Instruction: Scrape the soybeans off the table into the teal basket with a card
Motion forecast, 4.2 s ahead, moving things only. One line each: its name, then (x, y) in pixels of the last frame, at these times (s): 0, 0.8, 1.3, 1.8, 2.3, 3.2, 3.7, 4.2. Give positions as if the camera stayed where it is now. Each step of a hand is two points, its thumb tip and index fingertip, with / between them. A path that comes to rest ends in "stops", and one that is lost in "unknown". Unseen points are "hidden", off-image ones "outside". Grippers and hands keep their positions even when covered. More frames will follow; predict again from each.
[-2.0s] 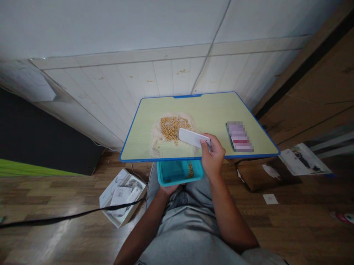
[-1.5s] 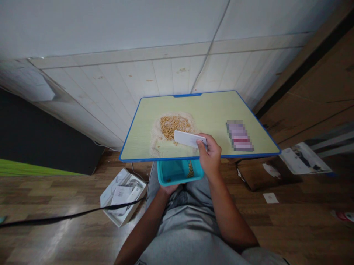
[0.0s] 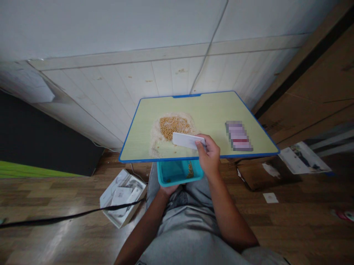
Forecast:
white plastic card: (189, 141) (184, 146) (183, 149) (183, 150) (194, 141) (204, 135) (201, 136) (198, 137)
right hand: (194, 139)/(192, 139) (190, 142)/(188, 142) (188, 144)/(187, 144) (188, 145)/(187, 146) (201, 139)/(202, 136) (214, 138)/(211, 133) (209, 138)/(207, 132) (207, 139)/(203, 133)

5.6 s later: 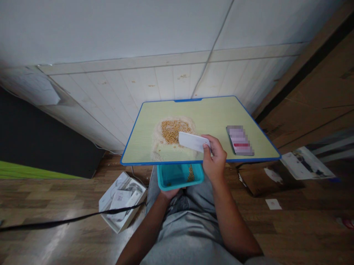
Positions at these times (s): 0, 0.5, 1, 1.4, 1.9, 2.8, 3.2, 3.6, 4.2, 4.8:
white plastic card: (194, 142) (193, 144) (197, 142) (193, 143) (194, 142) (192, 145) (192, 146) (189, 147) (183, 153) (179, 150)
right hand: (203, 143)/(199, 138) (202, 143)/(199, 138) (207, 142)/(204, 137) (202, 143)/(198, 138) (202, 143)/(199, 138) (202, 144)/(198, 139) (202, 144)/(198, 140) (198, 145)/(195, 140) (193, 149)/(188, 145) (188, 148)/(183, 146)

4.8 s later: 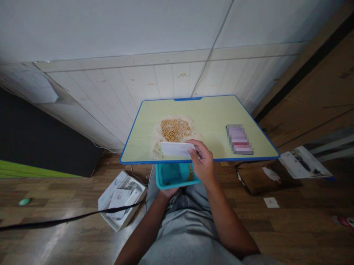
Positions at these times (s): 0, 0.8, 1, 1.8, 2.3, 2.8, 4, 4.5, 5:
white plastic card: (178, 149) (174, 151) (174, 152) (192, 142) (201, 139) (196, 143) (194, 146) (191, 151) (199, 141)
right hand: (188, 147)/(183, 145) (185, 147)/(178, 148) (185, 147)/(178, 148) (203, 142)/(206, 133) (208, 144)/(209, 135) (204, 146)/(201, 138) (204, 148)/(199, 141) (201, 149)/(196, 143) (207, 144)/(204, 138)

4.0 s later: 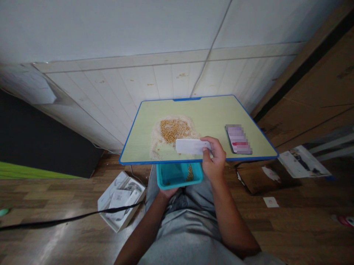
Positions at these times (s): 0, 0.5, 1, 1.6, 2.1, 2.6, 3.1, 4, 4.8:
white plastic card: (193, 146) (190, 151) (198, 141) (192, 146) (199, 138) (197, 126) (190, 133) (190, 136) (185, 140)
right hand: (203, 148)/(198, 141) (200, 149)/(195, 143) (206, 144)/(202, 138) (199, 148)/(193, 142) (207, 143)/(201, 136) (203, 131)/(206, 120) (199, 136)/(196, 127) (198, 137)/(194, 130) (194, 139)/(188, 134)

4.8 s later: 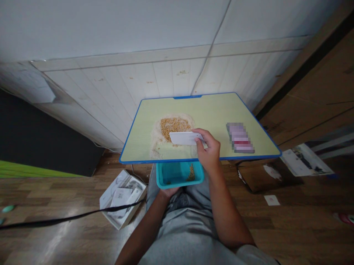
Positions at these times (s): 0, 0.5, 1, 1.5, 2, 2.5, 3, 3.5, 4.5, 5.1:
white plastic card: (186, 138) (190, 137) (193, 139) (193, 140) (193, 141) (193, 143) (192, 146) (195, 143) (191, 145) (194, 145)
right hand: (194, 137)/(189, 133) (199, 136)/(194, 131) (201, 137)/(198, 131) (203, 139)/(199, 132) (203, 140)/(198, 132) (202, 141)/(197, 134) (200, 144)/(196, 135) (204, 142)/(201, 133) (199, 144)/(197, 133) (201, 144)/(199, 132)

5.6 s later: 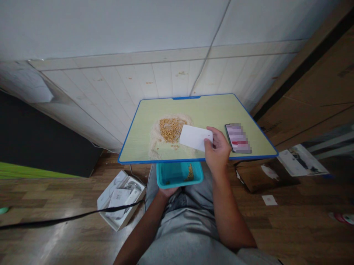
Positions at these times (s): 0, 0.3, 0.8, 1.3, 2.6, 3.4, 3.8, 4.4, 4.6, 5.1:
white plastic card: (196, 138) (194, 140) (193, 142) (191, 145) (195, 141) (194, 138) (191, 140) (190, 142) (189, 143) (188, 144)
right hand: (203, 140)/(204, 129) (202, 141)/(201, 131) (201, 142)/(199, 132) (199, 144)/(197, 134) (202, 142)/(202, 132) (200, 140)/(201, 130) (198, 141)/(198, 132) (196, 141)/(196, 133) (195, 142)/(195, 134) (194, 143)/(194, 135)

